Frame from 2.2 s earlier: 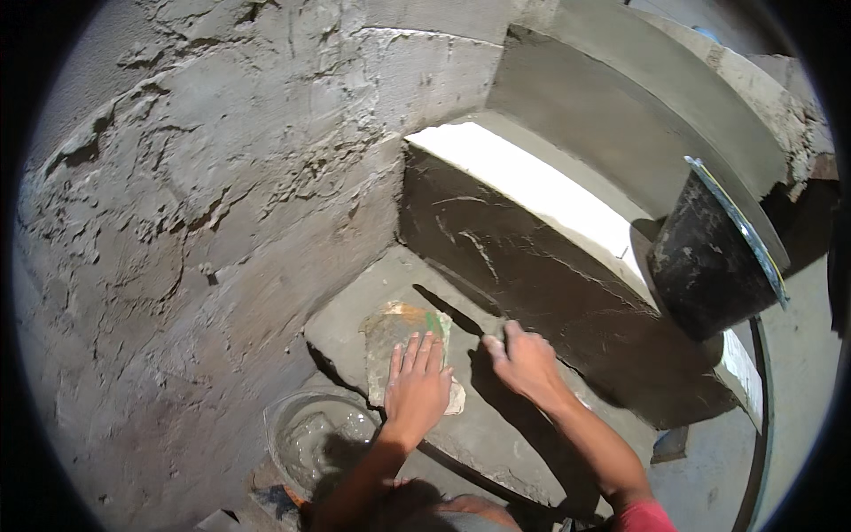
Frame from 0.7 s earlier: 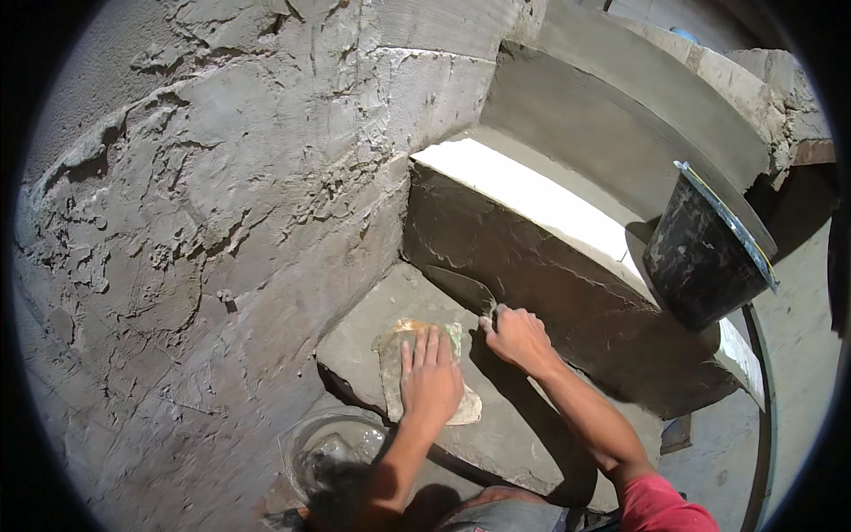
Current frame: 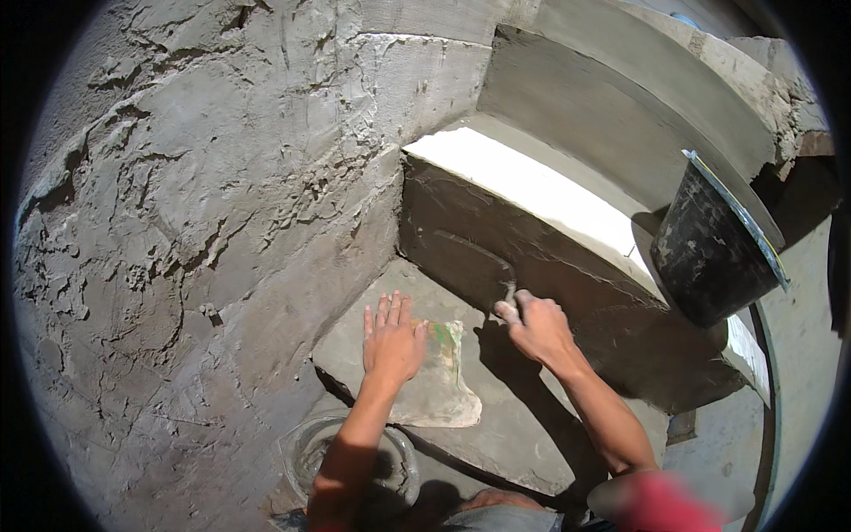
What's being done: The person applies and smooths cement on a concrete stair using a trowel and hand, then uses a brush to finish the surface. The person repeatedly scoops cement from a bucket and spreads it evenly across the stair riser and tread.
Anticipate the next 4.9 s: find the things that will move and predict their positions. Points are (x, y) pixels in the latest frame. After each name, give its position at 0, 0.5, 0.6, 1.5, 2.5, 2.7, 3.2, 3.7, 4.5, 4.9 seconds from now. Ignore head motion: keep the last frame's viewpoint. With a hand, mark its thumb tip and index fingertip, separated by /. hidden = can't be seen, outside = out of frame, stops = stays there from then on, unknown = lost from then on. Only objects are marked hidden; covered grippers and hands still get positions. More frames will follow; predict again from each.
steel trowel with wooden handle: (492, 277) (503, 291) (519, 273) (564, 307) (599, 330) (474, 392) (467, 395) stops
red plastic scraper: (605, 406) (605, 406) (605, 406) (605, 406) (605, 406) (605, 406) (603, 410) (602, 413) (588, 415) (430, 385)
left hand: (423, 325)/(403, 298) (433, 197)/(457, 166) (442, 187)/(459, 164) (432, 185)/(453, 168) (429, 181)/(449, 164) (431, 180)/(451, 164) (406, 171)/(430, 155) (457, 306)/(475, 258) (540, 441)/(542, 416) (387, 409)/(371, 393)
right hand: (502, 303)/(521, 309) (514, 322)/(532, 328) (529, 312)/(541, 318) (567, 335)/(570, 344) (595, 366)/(598, 365) (499, 407)/(514, 392) (551, 416)/(560, 397) (578, 428)/(578, 404) (598, 442)/(593, 428) (492, 418)/(496, 388)

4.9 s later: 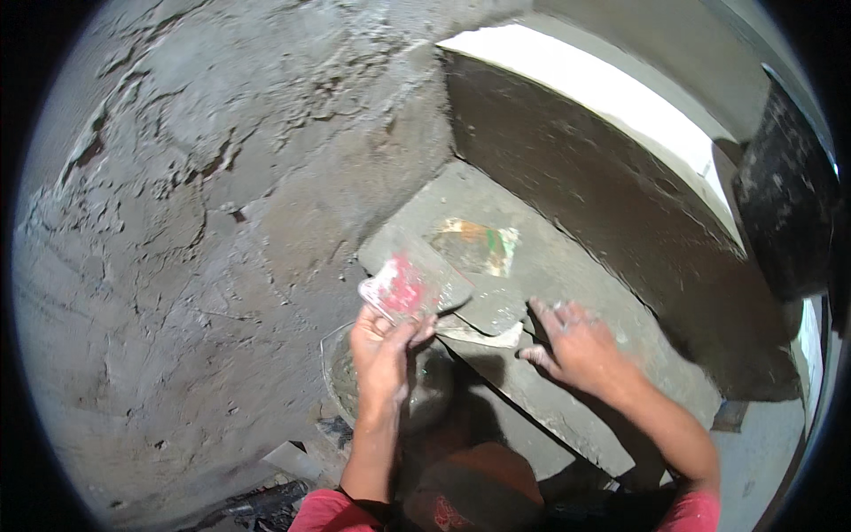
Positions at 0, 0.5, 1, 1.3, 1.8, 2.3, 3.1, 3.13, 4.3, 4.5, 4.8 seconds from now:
steel trowel with wooden handle: (508, 310) (520, 342) (538, 276) (501, 287) (506, 306) stops
red plastic scraper: (412, 279) (422, 283) (456, 316) (397, 239) (463, 145) (470, 133) (632, 254) (643, 269) (492, 89) (586, 146) (435, 141)
left hand: (418, 314)/(406, 296) (444, 333)/(427, 308) (451, 352)/(436, 326) (429, 274)/(403, 245) (490, 179)/(457, 160) (489, 169)/(456, 138) (630, 278)/(610, 234) (638, 290)/(621, 244) (512, 121)/(469, 90) (580, 186)/(544, 129) (471, 174)/(427, 145)
right hand: (533, 345)/(544, 310) (544, 375)/(560, 359) (551, 330)/(568, 323) (539, 310)/(546, 287) (575, 321)/(580, 296) (608, 203)/(623, 144) (609, 138)/(611, 115) (609, 137)/(611, 116) (628, 133)/(620, 129) (639, 128)/(620, 126) (644, 128)/(622, 126)

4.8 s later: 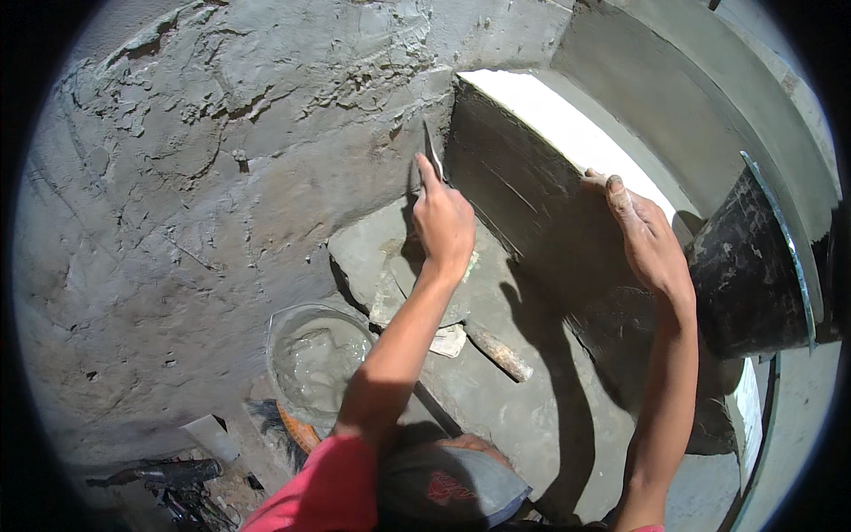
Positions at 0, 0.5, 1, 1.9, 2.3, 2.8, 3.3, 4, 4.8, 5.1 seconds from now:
steel trowel with wooden handle: (459, 314) (459, 314) (459, 314) (473, 330) (496, 342) (516, 321) (527, 334) (467, 308) stops
red plastic scraper: (433, 153) (510, 166) (555, 280) (437, 278) (365, 285) (424, 331) (411, 280) (560, 256) (483, 111) (487, 117)
left hand: (451, 194)/(420, 158) (517, 210)/(492, 170) (551, 325)/(556, 312) (448, 319)/(447, 294) (368, 308)/(371, 279) (405, 346)/(421, 321) (387, 299)/(407, 269) (547, 310)/(548, 298) (535, 320)/(516, 285) (528, 326)/(515, 314)
right hand: (612, 184)/(595, 181) (623, 180)/(597, 181) (690, 222)/(661, 211) (490, 353)/(504, 318) (515, 381)/(520, 357) (534, 364)/(543, 346) (562, 371)/(543, 381) (579, 301)/(566, 314) (500, 178)/(482, 149) (506, 176)/(486, 140)

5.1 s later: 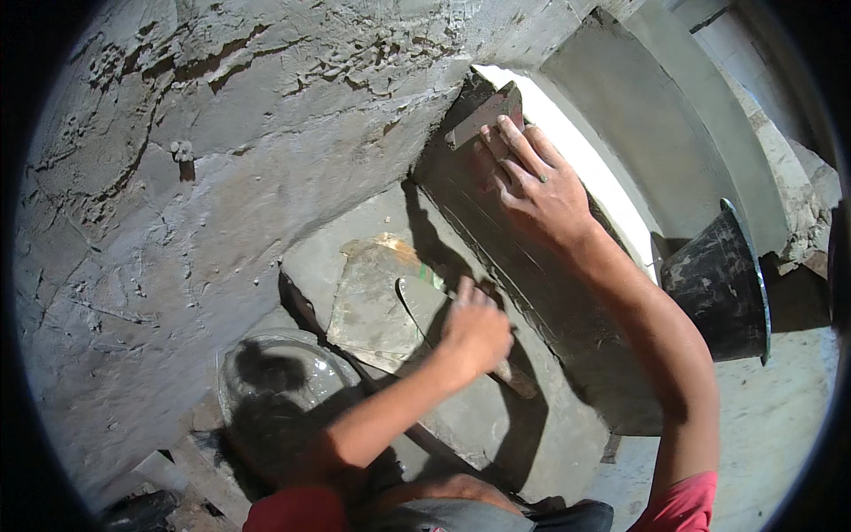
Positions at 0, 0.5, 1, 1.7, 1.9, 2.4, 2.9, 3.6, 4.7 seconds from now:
steel trowel with wooden handle: (439, 319) (439, 319) (439, 319) (439, 319) (439, 319) (439, 319) (439, 319) (439, 319) (461, 283)
red plastic scraper: (489, 120) (544, 180) (478, 94) (617, 297) (627, 326) (646, 365) (656, 404) (678, 467) (596, 404)
left hand: (505, 340)/(486, 326) (503, 350)/(485, 347) (492, 340)/(488, 324) (491, 333)/(481, 309) (500, 339)/(488, 313) (537, 420)/(543, 389) (534, 416)/(540, 386) (541, 425)/(549, 397) (565, 267)/(558, 220)
right hand: (500, 188)/(484, 145) (553, 250)/(541, 207) (496, 180)/(490, 167) (618, 345)/(613, 317) (626, 372)/(624, 344) (636, 405)/(643, 379) (650, 430)/(655, 415) (668, 481)/(675, 469) (606, 424)/(592, 423)

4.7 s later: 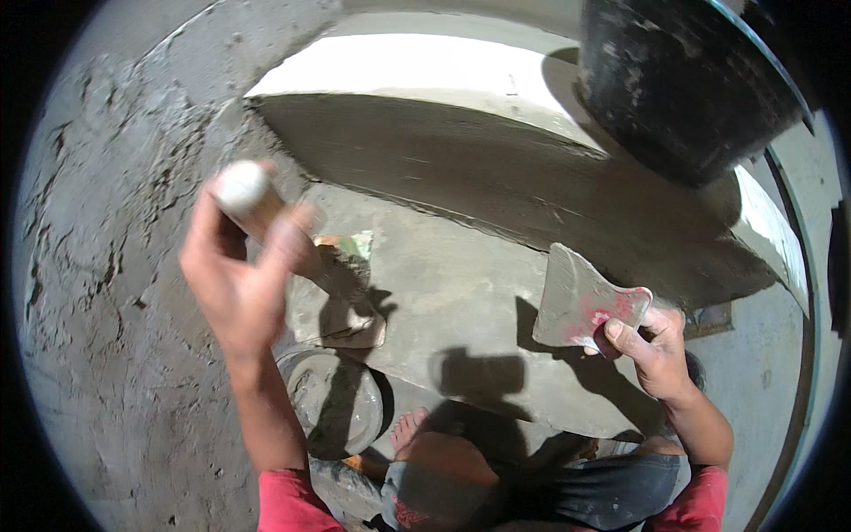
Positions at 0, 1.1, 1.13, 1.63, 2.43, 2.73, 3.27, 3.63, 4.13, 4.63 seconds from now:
steel trowel with wooden handle: (303, 259) (383, 252) (379, 243) (367, 241) (359, 294) (325, 272) (356, 276) stops
red plastic scraper: (585, 301) (541, 305) (544, 305) (537, 277) (564, 294) (573, 298) (704, 284) (721, 247) (635, 210) (751, 287)
left hand: (301, 207)/(267, 181) (269, 137)/(266, 159) (264, 136)/(261, 158) (240, 194)/(234, 207) (234, 253)/(247, 257) (254, 216)/(264, 228) (515, 318)/(512, 257) (539, 338)/(532, 285) (550, 331)/(541, 280) (548, 335)/(540, 284)
right hand: (607, 324)/(594, 326) (547, 346)/(545, 320) (548, 351)/(547, 323) (560, 293)/(549, 289) (581, 299)/(555, 287) (604, 320)/(582, 310) (688, 327)/(702, 306) (718, 287)/(721, 267) (656, 283)/(648, 245) (752, 325)/(751, 303)

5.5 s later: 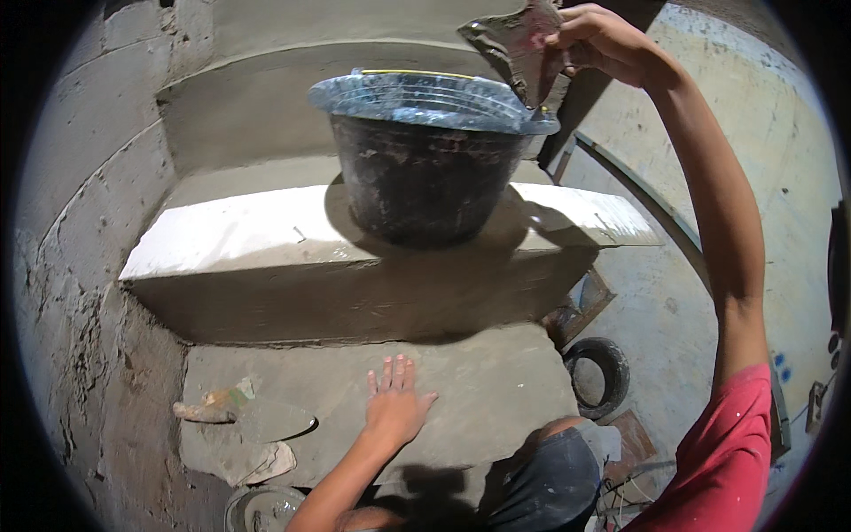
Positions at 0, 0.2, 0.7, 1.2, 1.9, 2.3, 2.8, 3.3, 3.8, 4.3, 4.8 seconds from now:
red plastic scraper: (519, 47) (619, 62) (534, 279) (564, 245) (532, 259) (573, 270) (596, 272) (610, 201) (416, 328) (573, 302) (583, 231)
left hand: (435, 394)/(405, 360) (433, 395)/(404, 361) (432, 397)/(404, 363) (435, 395)/(406, 362) (434, 395)/(406, 362) (435, 395)/(405, 362) (431, 397)/(404, 362) (449, 389)/(419, 356) (385, 452)/(379, 424) (398, 439)/(401, 413) (404, 430)/(404, 405)
right hand: (558, 36)/(543, 43) (643, 72)/(636, 76) (551, 305)/(540, 289) (569, 276)/(560, 262) (558, 292)/(540, 278) (590, 297)/(572, 287) (612, 292)/(600, 283) (654, 245)/(639, 213) (439, 327)/(424, 322) (572, 336)/(582, 311) (610, 275)/(607, 232)

